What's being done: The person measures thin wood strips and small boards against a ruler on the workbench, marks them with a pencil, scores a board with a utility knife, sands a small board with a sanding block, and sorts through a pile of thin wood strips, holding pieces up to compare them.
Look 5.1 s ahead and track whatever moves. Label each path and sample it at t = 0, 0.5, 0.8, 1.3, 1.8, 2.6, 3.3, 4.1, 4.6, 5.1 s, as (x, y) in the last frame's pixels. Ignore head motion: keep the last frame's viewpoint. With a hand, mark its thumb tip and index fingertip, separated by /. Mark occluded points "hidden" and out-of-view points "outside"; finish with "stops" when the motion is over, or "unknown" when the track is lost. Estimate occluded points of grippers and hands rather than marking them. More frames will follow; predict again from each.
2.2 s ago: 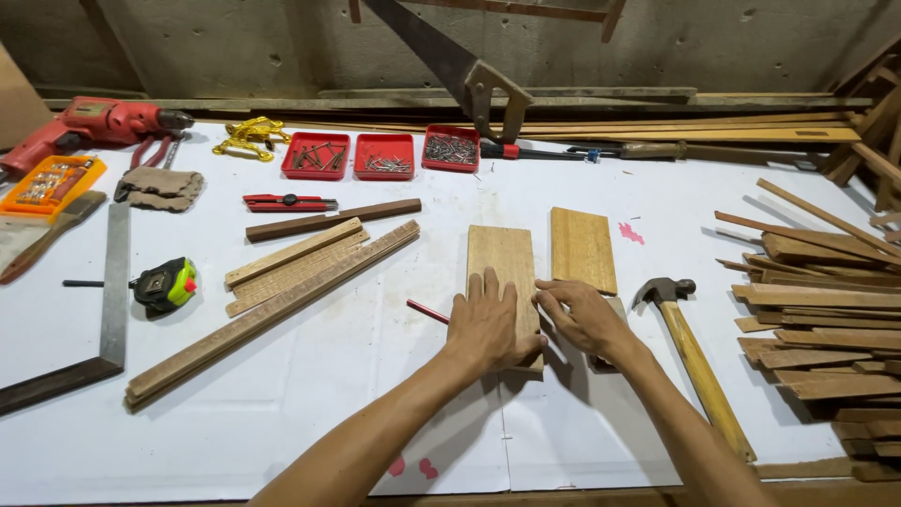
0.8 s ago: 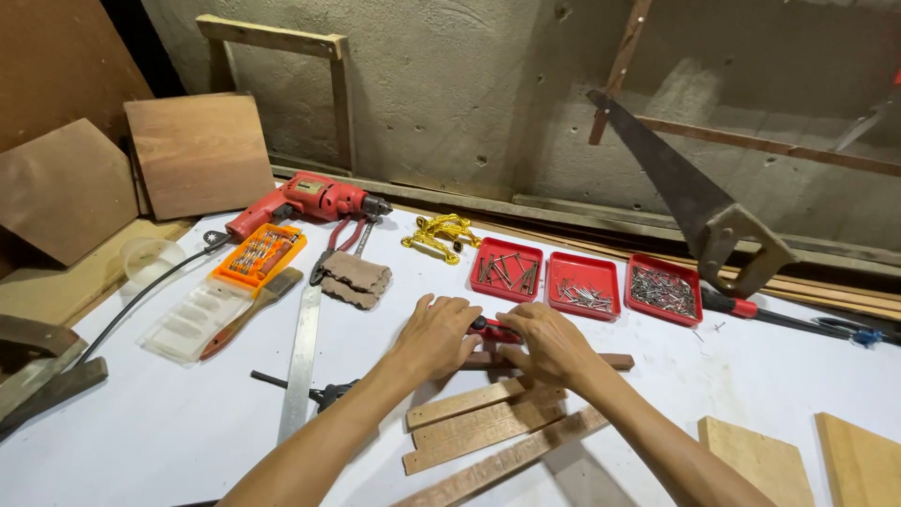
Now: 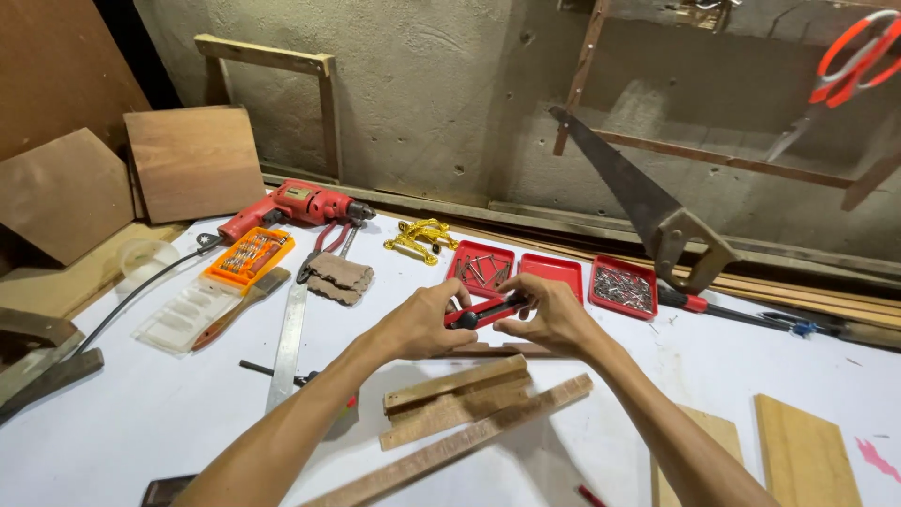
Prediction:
red utility knife: (486, 311) (616, 407) outside outside (717, 503) outside (608, 475) (612, 461) (609, 479) (614, 465)
long pale wooden board: (700, 462) (700, 462) (700, 462) (700, 462) (700, 462) (711, 502) outside outside outside outside
left hand: (471, 339)/(461, 310) (615, 456)/(629, 443) outside outside outside outside outside/(651, 484) (674, 494)/(658, 471) outside/(657, 485) (669, 490)/(660, 470)
right hand: (499, 328)/(500, 295) (662, 419)/(649, 407) outside outside outside outside/(701, 483) outside/(707, 466) outside/(715, 461) outside/(717, 465) outside/(726, 459)

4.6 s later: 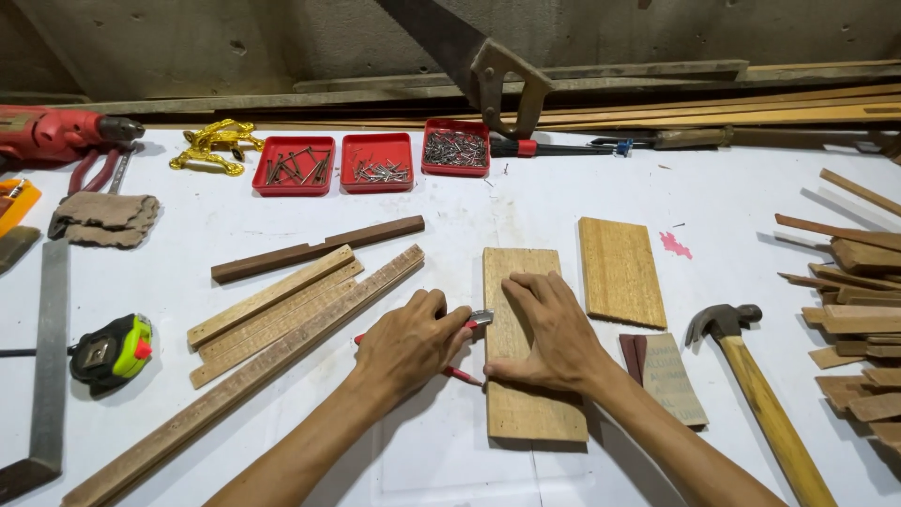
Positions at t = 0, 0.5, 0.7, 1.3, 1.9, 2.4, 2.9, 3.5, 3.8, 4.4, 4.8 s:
red utility knife: (429, 328) (432, 315) (433, 354) (431, 285) (432, 333) (428, 338) (441, 363) (458, 352) (461, 354) (434, 319) (433, 329)
long pale wooden board: (529, 341) (530, 339) (529, 338) (528, 339) (531, 334) (527, 334) (537, 358) (540, 345) (541, 346) (530, 353) (527, 354)
left hand: (469, 336)/(461, 316) (468, 316)/(463, 302) (473, 360)/(468, 344) (469, 282)/(460, 273) (470, 336)/(460, 319) (454, 347)/(441, 328) (471, 367)/(460, 361) (493, 346)/(498, 324) (499, 355)/(488, 342) (493, 323)/(465, 325) (486, 331)/(462, 333)
right hand: (486, 372)/(513, 281) (485, 373)/(518, 273) (487, 371)/(512, 277) (482, 379)/(516, 271) (493, 350)/(510, 276) (480, 348)/(525, 299) (499, 364)/(536, 301) (537, 334)/(540, 286) (537, 341)/(536, 278) (516, 355)/(524, 289) (513, 358)/(522, 290)

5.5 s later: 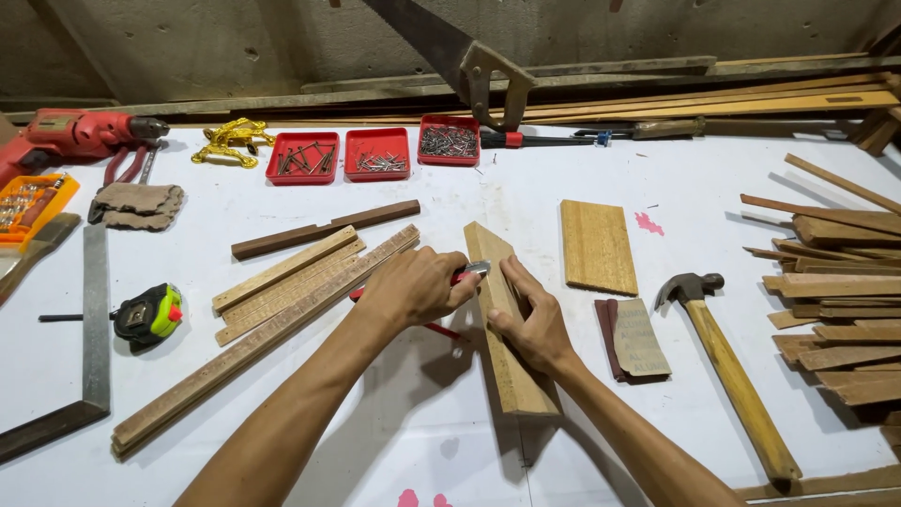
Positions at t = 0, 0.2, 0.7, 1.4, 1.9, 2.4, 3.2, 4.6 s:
red utility knife: (425, 282) (427, 293) (420, 266) (415, 292) (437, 300) (443, 311) (414, 302) (410, 310)
long pale wooden board: (511, 315) (513, 315) (510, 319) (502, 281) (511, 275) stops
red pencil: (441, 331) (441, 331) (441, 331) (441, 331) (460, 319) (463, 312) (409, 362) (409, 362)
left hand: (475, 274)/(451, 285) (474, 292)/(455, 296) (463, 260)/(457, 229) (436, 298)/(422, 290) (454, 307)/(451, 298) (447, 333)/(465, 306) (465, 283)/(441, 296) (468, 288)/(443, 315)
right hand: (492, 317)/(510, 263) (493, 317)/(510, 261) (491, 320)/(509, 266) (466, 281)/(503, 230) (485, 263)/(504, 224) (490, 262)/(505, 225) (485, 261)/(502, 224) (484, 256)/(500, 223)

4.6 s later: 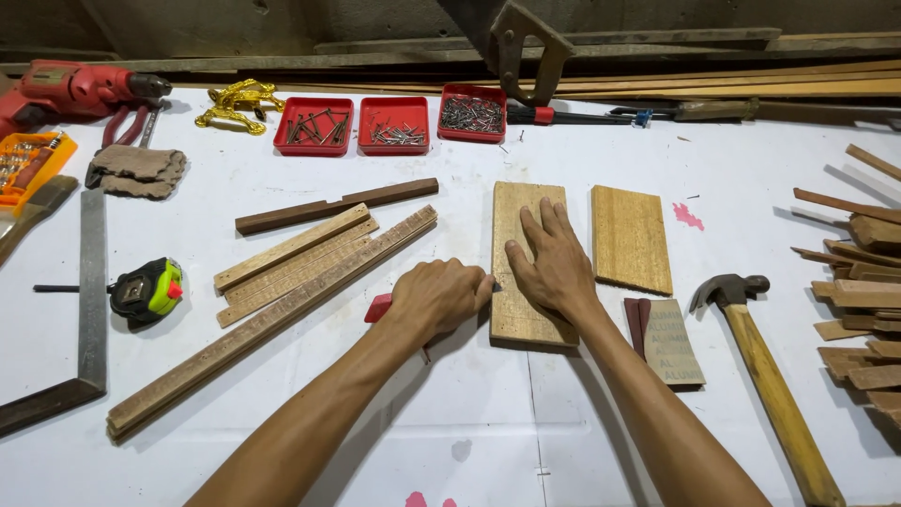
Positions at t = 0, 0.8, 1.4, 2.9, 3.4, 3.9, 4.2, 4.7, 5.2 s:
red utility knife: (428, 299) (427, 296) (427, 322) (430, 294) (428, 306) (426, 293) (427, 304) (427, 311) (432, 285)
left hand: (492, 278)/(463, 305) (493, 280)/(461, 306) (494, 310)/(460, 334) (490, 267)/(461, 300) (490, 282)/(459, 310) (488, 272)/(456, 298) (494, 290)/(463, 310) (495, 297)/(462, 315) (496, 267)/(462, 289)

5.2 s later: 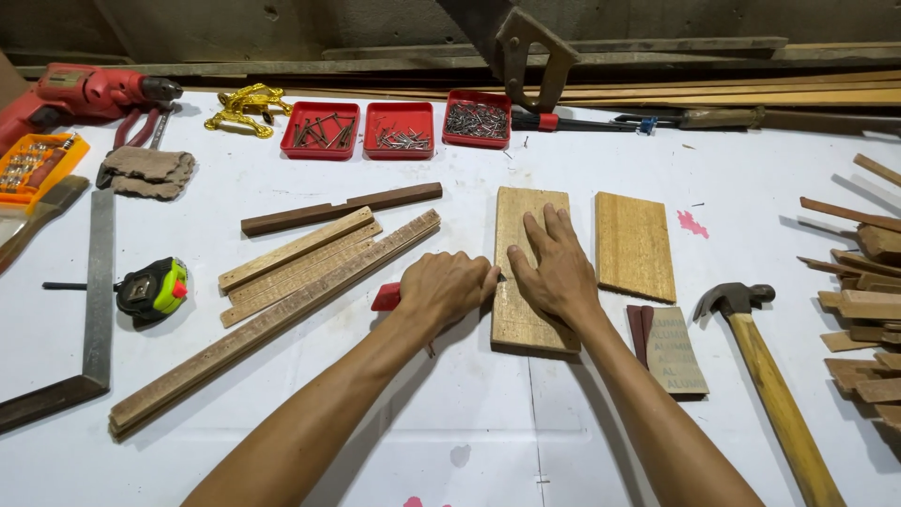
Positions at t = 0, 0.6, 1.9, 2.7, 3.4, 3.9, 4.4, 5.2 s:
red utility knife: (434, 287) (428, 290) (431, 291) (422, 316) (431, 308) (433, 297) (431, 284) (431, 282)
left hand: (498, 271)/(464, 292) (492, 273)/(458, 296) (497, 279)/(462, 299) (484, 324)/(458, 317) (485, 302)/(458, 312) (483, 290)/(458, 301) (480, 275)/(457, 286) (481, 271)/(460, 281)
right hand: (511, 250)/(530, 215) (513, 250)/(531, 215) (510, 251)/(529, 216) (524, 253)/(531, 234) stops

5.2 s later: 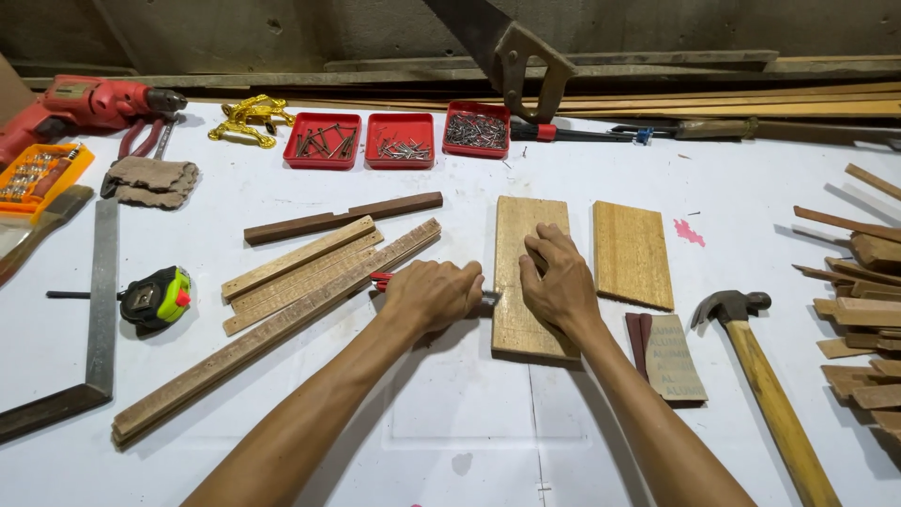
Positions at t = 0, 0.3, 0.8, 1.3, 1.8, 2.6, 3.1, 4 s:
red utility knife: (434, 290) (435, 286) (437, 288) (435, 309) (438, 313) (439, 316) (405, 318) (305, 363)
left hand: (482, 278)/(462, 288) (482, 272)/(462, 285) (484, 278)/(460, 292) (482, 302)/(459, 315) (484, 309)/(462, 319) (484, 308)/(462, 319) (451, 316)/(431, 314) (381, 353)/(366, 347)
right hand: (526, 261)/(530, 243) (525, 260)/(530, 242) (526, 261)/(530, 245) (526, 260)/(529, 243) (527, 259)/(531, 242) (531, 257)/(534, 239) (523, 301)/(523, 280) (401, 372)/(392, 334)

